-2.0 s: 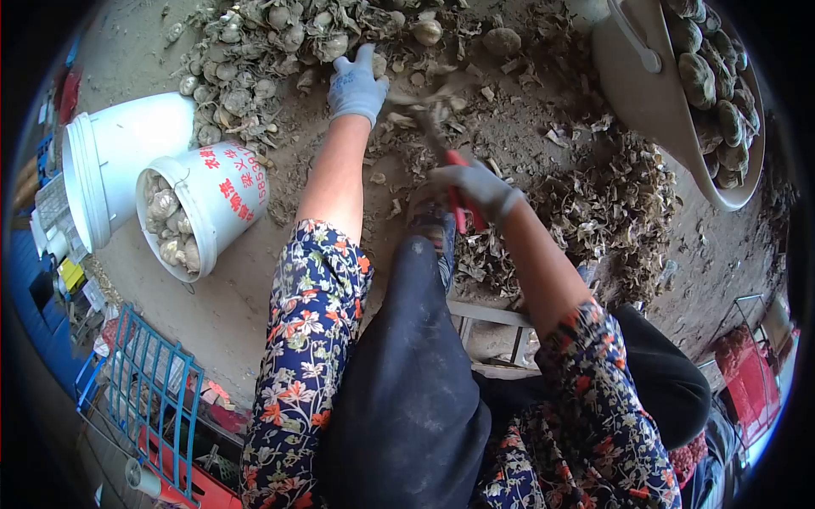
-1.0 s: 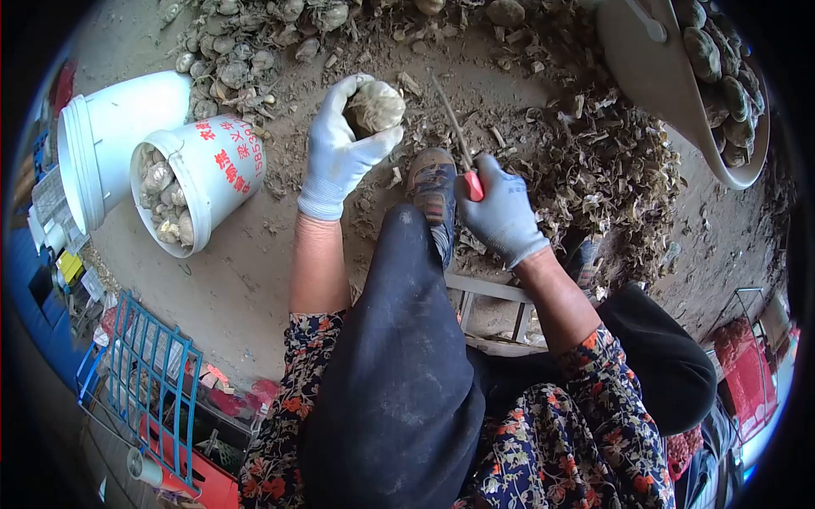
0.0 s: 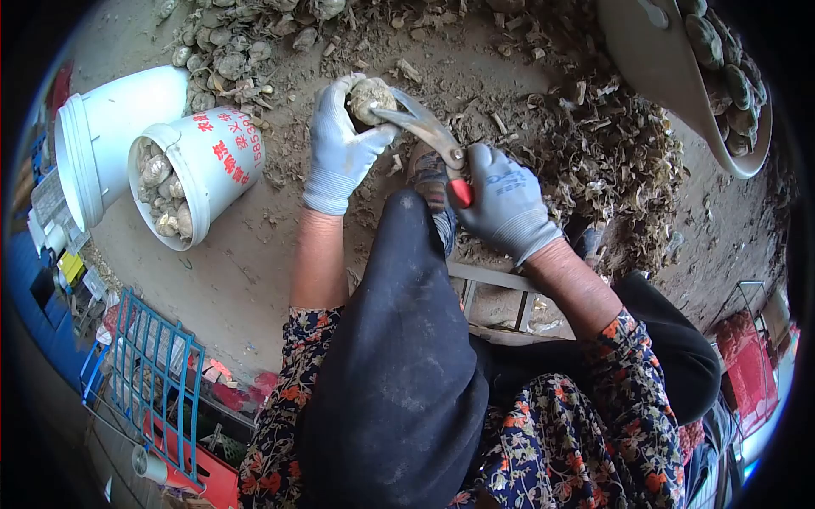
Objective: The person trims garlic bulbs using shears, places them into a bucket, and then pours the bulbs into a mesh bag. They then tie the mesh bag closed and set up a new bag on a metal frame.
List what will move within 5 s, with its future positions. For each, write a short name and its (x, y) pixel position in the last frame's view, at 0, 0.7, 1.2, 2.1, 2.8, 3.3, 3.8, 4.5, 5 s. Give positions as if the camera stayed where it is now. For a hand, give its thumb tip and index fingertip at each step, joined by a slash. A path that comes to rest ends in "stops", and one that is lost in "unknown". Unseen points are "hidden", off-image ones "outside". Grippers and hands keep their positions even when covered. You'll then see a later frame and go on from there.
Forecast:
red-handled shears: (451, 153) (452, 164) (466, 159) (464, 144) (451, 138) (449, 147) (465, 144) (457, 167) (498, 153)
garlic bulb: (371, 101) (381, 112) (244, 141) hidden hidden hidden hidden hidden hidden
garlic bulb: hidden hidden hidden (352, 61) (374, 94) (385, 103) (398, 107) (372, 102) (139, 202)
left hand: (395, 130)/(360, 85) (410, 129)/(371, 96) (272, 137)/(243, 127) (375, 76)/(344, 41) (392, 107)/(366, 74) (409, 129)/(377, 83) (427, 137)/(395, 88) (389, 124)/(374, 84) (143, 181)/(129, 198)
right hand: (458, 185)/(482, 166) (454, 195)/(473, 184) (456, 183)/(475, 182) (461, 168)/(479, 159) (450, 166)/(477, 153) (453, 183)/(472, 146) (461, 167)/(481, 159) (448, 199)/(465, 164) (485, 179)/(500, 182)

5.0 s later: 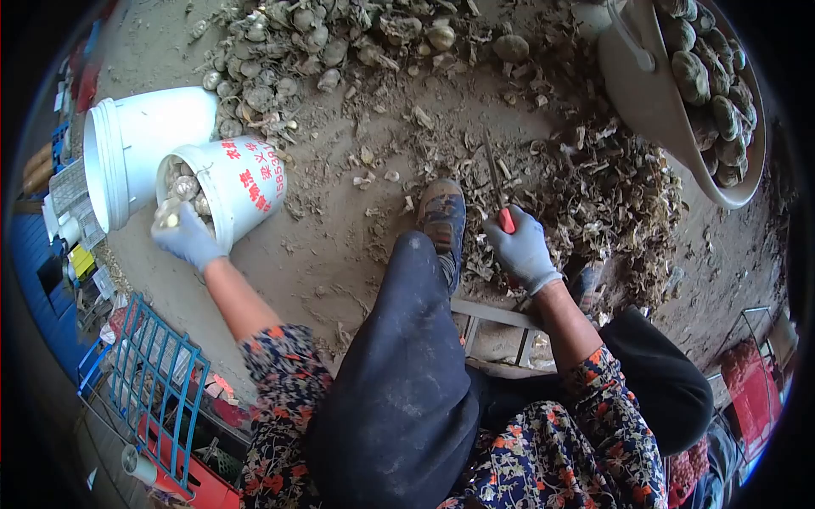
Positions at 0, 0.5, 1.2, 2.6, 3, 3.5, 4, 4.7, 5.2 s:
red-handled shears: (500, 199) (484, 198) (476, 170) (495, 182) (471, 182) (464, 153) (478, 179) (454, 185) (456, 187)
small garlic bulb: hidden (362, 46) (325, 120) (323, 92) hidden hidden hidden hidden hidden
yellowish garlic bulb: (441, 36) (441, 36) (441, 36) (441, 36) (441, 36) (409, 49) (390, 125) (398, 141) (406, 147)
left hand: (174, 198)/(159, 211) (384, 73)/(382, 47) (334, 120)/(331, 107) (343, 89)/(338, 79) (102, 136)/(71, 155) (413, 67)/(427, 50) (403, 136)/(384, 104) (402, 158)/(389, 125) (415, 159)/(392, 127)
right hand: (487, 223)/(502, 226) (476, 221)/(494, 222) (458, 197)/(476, 195) (483, 208)/(499, 206) (457, 200)/(470, 193) (459, 175)/(467, 176) (485, 208)/(499, 186) (453, 219)/(478, 196) (455, 215)/(474, 205)

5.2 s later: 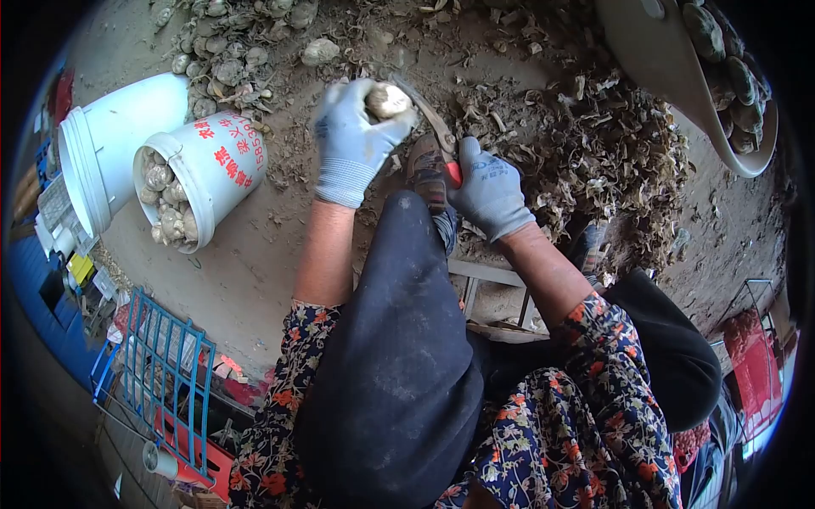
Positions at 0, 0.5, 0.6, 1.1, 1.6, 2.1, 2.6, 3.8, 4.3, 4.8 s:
red-handled shears: (446, 140) (443, 153) (443, 156) (490, 150) (462, 131) (466, 135) (476, 150) (429, 149) (418, 157) (462, 163)
yellowish garlic bulb: (387, 101) (383, 120) (373, 117) hidden hidden hidden hidden hidden hidden hidden
garlic bulb: (320, 51) (320, 51) (320, 51) (320, 51) (336, 72) (343, 89) (344, 111) (359, 116) (350, 119) (145, 203)
left hand: (398, 113)/(370, 80) (398, 136)/(384, 96) (380, 136)/(365, 96) (195, 105)/(180, 106) (352, 80)/(329, 55) (363, 98)/(329, 79) (347, 116)/(338, 92) (387, 132)/(346, 92) (379, 138)/(328, 96) (161, 187)/(137, 199)
right hand: (447, 170)/(467, 159) (441, 185)/(464, 165) (436, 179)/(455, 168) (477, 174)/(496, 177) (464, 160)/(480, 140) (459, 152)/(478, 151) (469, 175)/(487, 173) (433, 177)/(452, 166) (418, 192)/(443, 165) (458, 181)/(477, 176)

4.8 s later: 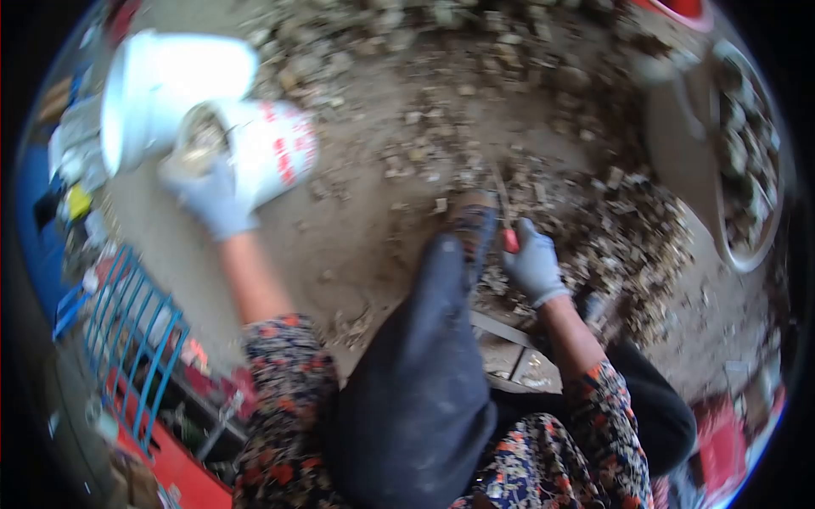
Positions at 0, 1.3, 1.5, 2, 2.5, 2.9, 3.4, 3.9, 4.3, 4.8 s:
red-handled shears: (507, 221) (548, 195) (549, 198) (502, 202) (495, 192) (488, 196) (482, 198) (496, 201) (524, 140) (635, 263)
dusty round garlic bulb: (569, 76) (494, 140) (433, 122) (415, 132) (444, 145) (449, 148) (443, 149) (189, 171) hidden hidden
left hand: (218, 151)/(187, 153) (470, 148)/(505, 133) (447, 137)/(439, 104) (425, 146)/(406, 109) (459, 165)/(448, 119) (470, 175)/(441, 122) (459, 168)/(435, 122) (201, 185)/(171, 169) outside (476, 18)/outside
right hand: (500, 237)/(515, 236) (540, 222)/(555, 217) (535, 221)/(544, 225) (496, 223)/(514, 224) (493, 218)/(510, 208) (485, 229)/(510, 205) (477, 230)/(500, 204) (485, 207)/(493, 203) (510, 152)/(508, 157) (628, 251)/(624, 256)

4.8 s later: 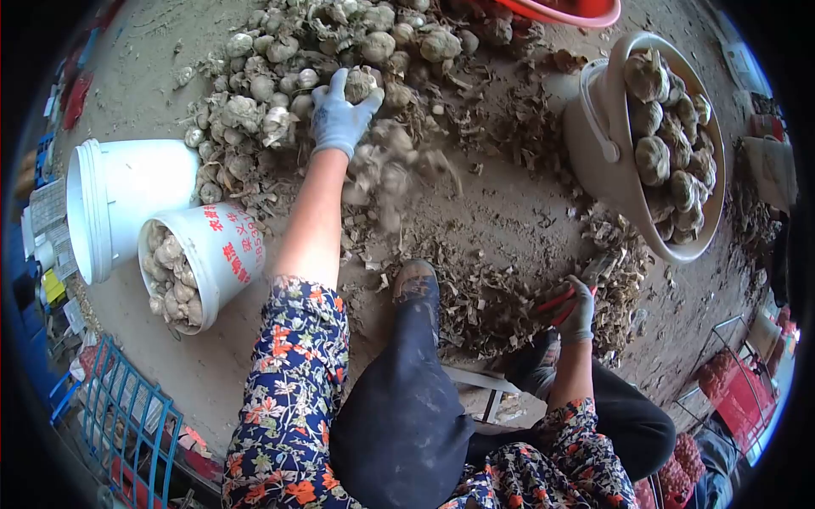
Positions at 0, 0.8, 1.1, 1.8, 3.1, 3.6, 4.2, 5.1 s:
red-handled shears: (583, 285) (594, 287) (550, 280) (434, 304) (421, 280) (450, 286) (429, 289) (404, 283)
garlic bulb: hidden (354, 262) (354, 262) (340, 260) (352, 277) (183, 305) hidden hidden
large garlic bulb: hidden hidden hidden (269, 228) (269, 228) (269, 228) (270, 226) (333, 264)
left hand: (379, 95)/(343, 71) (313, 145)/(287, 124) (306, 225)/(287, 201) (340, 258)/(334, 243) (368, 292)/(362, 257) (210, 290)/(193, 284) (286, 226)/(278, 223) (358, 289)/(321, 240)
right hand: (573, 277)/(570, 282) (582, 278)/(585, 280) (533, 283)/(532, 281) (437, 321)/(445, 305) (441, 298)/(446, 273) (450, 305)/(462, 293) (431, 307)/(445, 295) (417, 311)/(423, 275)

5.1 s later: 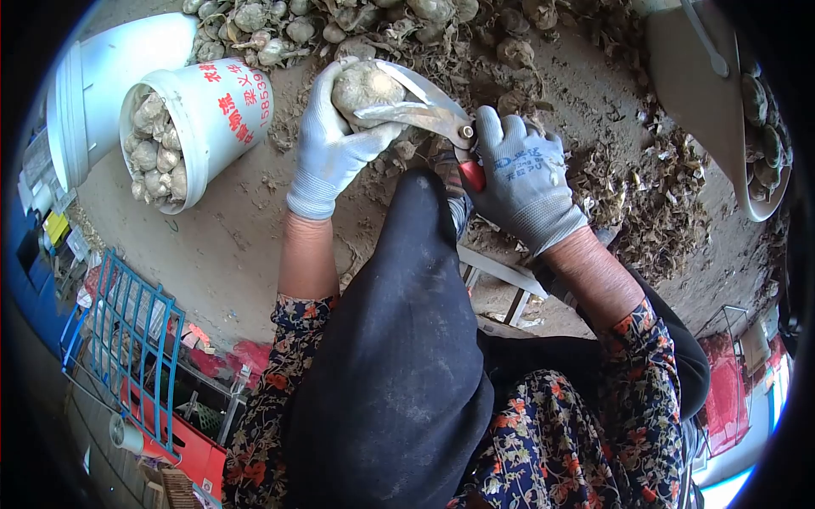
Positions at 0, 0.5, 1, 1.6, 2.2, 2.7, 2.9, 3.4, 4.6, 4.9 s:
red-handled shears: (461, 130) (477, 126) (477, 140) (461, 169) (506, 170) (532, 187) (554, 167) (598, 130) (609, 159) (586, 137)
large garlic bulb: (367, 93) (378, 109) (396, 122) (397, 110) (118, 170) hidden hidden hidden hidden hidden
garlic bulb: hidden hidden hidden hidden hidden hidden hidden hidden (488, 6) (430, 9)
left hand: (399, 127)/(353, 63) (404, 135)/(366, 75) (409, 164)/(397, 89) (386, 132)/(386, 77) (137, 137)/(110, 146) (123, 151)/(112, 152) (115, 137)/(110, 140) (120, 148)/(112, 157) (506, 20)/(496, 15) (448, 27)/outside
right hand: (474, 169)/(488, 124) (475, 152)/(493, 146) (493, 166)/(502, 136) (441, 203)/(465, 173) (486, 197)/(500, 202) (521, 193)/(531, 185) (549, 188)/(558, 188) (587, 146)/(606, 150) (592, 164)/(590, 168) (576, 153)/(580, 152)

